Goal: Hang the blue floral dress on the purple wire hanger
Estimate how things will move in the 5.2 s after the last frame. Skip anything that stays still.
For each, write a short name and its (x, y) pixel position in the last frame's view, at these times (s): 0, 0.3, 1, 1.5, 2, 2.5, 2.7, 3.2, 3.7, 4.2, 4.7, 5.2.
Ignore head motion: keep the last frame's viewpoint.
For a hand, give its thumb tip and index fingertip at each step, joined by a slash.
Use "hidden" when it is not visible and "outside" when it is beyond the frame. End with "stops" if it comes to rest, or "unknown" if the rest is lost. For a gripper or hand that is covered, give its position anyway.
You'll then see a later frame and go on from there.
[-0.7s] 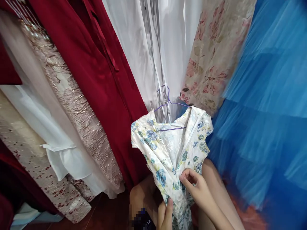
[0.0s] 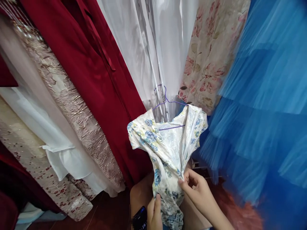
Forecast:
blue floral dress: (168, 160) (167, 159) (170, 151) (170, 146) (170, 147) (169, 148) (170, 147) (176, 147) (175, 144) (174, 146) (169, 148) (172, 147)
right hand: (180, 180)/(187, 187) (181, 179)/(187, 186) (181, 182)/(186, 191) (184, 188)/(188, 193) (185, 189)/(190, 194) (184, 187)/(190, 194) (184, 187)/(189, 194) (181, 190)/(188, 197) (180, 196)/(188, 203) (184, 169)/(182, 168) (166, 114)/(166, 120) (172, 109)/(172, 116)

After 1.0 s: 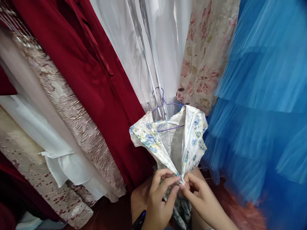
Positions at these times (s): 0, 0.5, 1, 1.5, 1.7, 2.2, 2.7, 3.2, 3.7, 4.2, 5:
blue floral dress: (169, 153) (169, 148) (169, 149) (169, 150) (169, 149) (175, 149) (174, 146) (173, 148) (168, 150) (171, 149) (177, 144)
left hand: (175, 188)/(179, 183) (183, 184)/(189, 185) (181, 183)/(184, 185) (183, 187)/(187, 185) (181, 183)/(184, 183) (169, 155)/(171, 154) (164, 109)/(165, 109) (165, 123)/(166, 122) (162, 122)/(164, 120) (167, 130)/(170, 128) (175, 165)/(179, 165)
right hand: (181, 184)/(186, 192) (184, 189)/(189, 195) (185, 190)/(191, 195) (185, 189)/(190, 195) (184, 189)/(190, 196) (182, 191)/(189, 198) (181, 198)/(189, 204) (183, 171)/(182, 170) (164, 116)/(164, 123) (169, 111)/(170, 119) (208, 111)/(210, 117)

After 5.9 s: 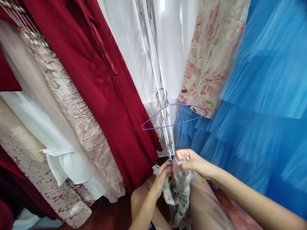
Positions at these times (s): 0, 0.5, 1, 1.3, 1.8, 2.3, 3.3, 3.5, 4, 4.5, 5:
blue floral dress: (179, 185) (179, 206) (175, 206) (169, 206) (164, 209) (164, 218) (170, 210) (167, 204) (166, 167) (169, 154) (172, 151)
left hand: (171, 167)/(173, 164) (166, 163)/(171, 177) (175, 183)/(174, 178) (161, 186)/(166, 185) (165, 179)/(168, 175) (173, 207)/(170, 212) (162, 207)/(155, 217) (146, 182)/(145, 192) (131, 135)/(136, 133) (146, 124)/(147, 122) (147, 130)/(149, 129)
right hand: (180, 171)/(187, 162) (182, 180)/(186, 174) (184, 189)/(178, 182) (187, 218)/(184, 213) (177, 205)/(167, 175) (186, 222)/(174, 213) (187, 169)/(180, 169) (190, 181)/(190, 184) (179, 135)/(176, 126) (180, 138)/(177, 128) (192, 124)/(203, 107)

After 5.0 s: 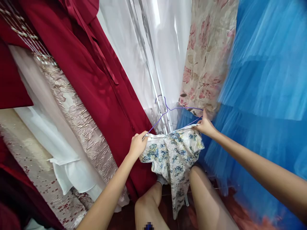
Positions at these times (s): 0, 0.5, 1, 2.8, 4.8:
left hand: (148, 136)/(150, 135) (146, 132)/(148, 127) (146, 129)/(151, 128) (138, 137)/(139, 137) unknown
right hand: (192, 129)/(203, 110) (198, 128)/(202, 121) (212, 136)/(204, 127) (204, 126)/(195, 130) (223, 194)/(202, 190)

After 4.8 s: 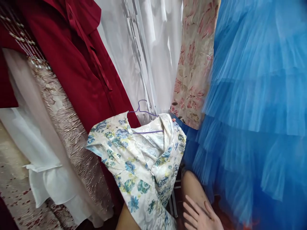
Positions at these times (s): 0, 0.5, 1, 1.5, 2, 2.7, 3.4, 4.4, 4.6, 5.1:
blue floral dress: hidden hidden hidden (154, 172) (154, 168) (153, 164) (155, 161) (161, 151) (158, 144) (162, 169)
right hand: (205, 201)/(187, 198) (189, 203)/(173, 202) (176, 212)/(171, 214) (165, 183)/(172, 191) (166, 185)/(170, 196) (156, 154)/(155, 162) (152, 127)/(152, 133) (154, 143)/(157, 151) (157, 148)/(159, 156) (172, 175)/(175, 183)

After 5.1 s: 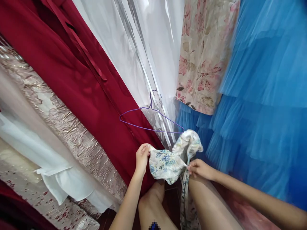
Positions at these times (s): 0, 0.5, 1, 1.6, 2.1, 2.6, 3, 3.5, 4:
blue floral dress: (175, 161) (171, 196) (191, 164) (174, 154) (175, 151) (169, 148) (172, 144) (178, 146) (177, 153)
purple wire hanger: (151, 119) (151, 119) (151, 119) (146, 122) (152, 124) (153, 117) (156, 113) (155, 119) (149, 125)
left hand: (151, 147)/(150, 147) (171, 153)/(171, 152) (173, 161)/(174, 164) (162, 132)/(164, 134) (143, 150)/(144, 154) (127, 130)/(128, 132) (135, 126)/(135, 128) (134, 138)/(132, 148) (145, 158)/(146, 153)
right hand: (186, 166)/(191, 174) (176, 169)/(174, 173) (197, 113)/(198, 116) (167, 123)/(167, 121) (176, 116)/(178, 119) (175, 115)/(180, 119) (175, 114)/(180, 120) (177, 114)/(179, 120) (177, 118)/(180, 120)

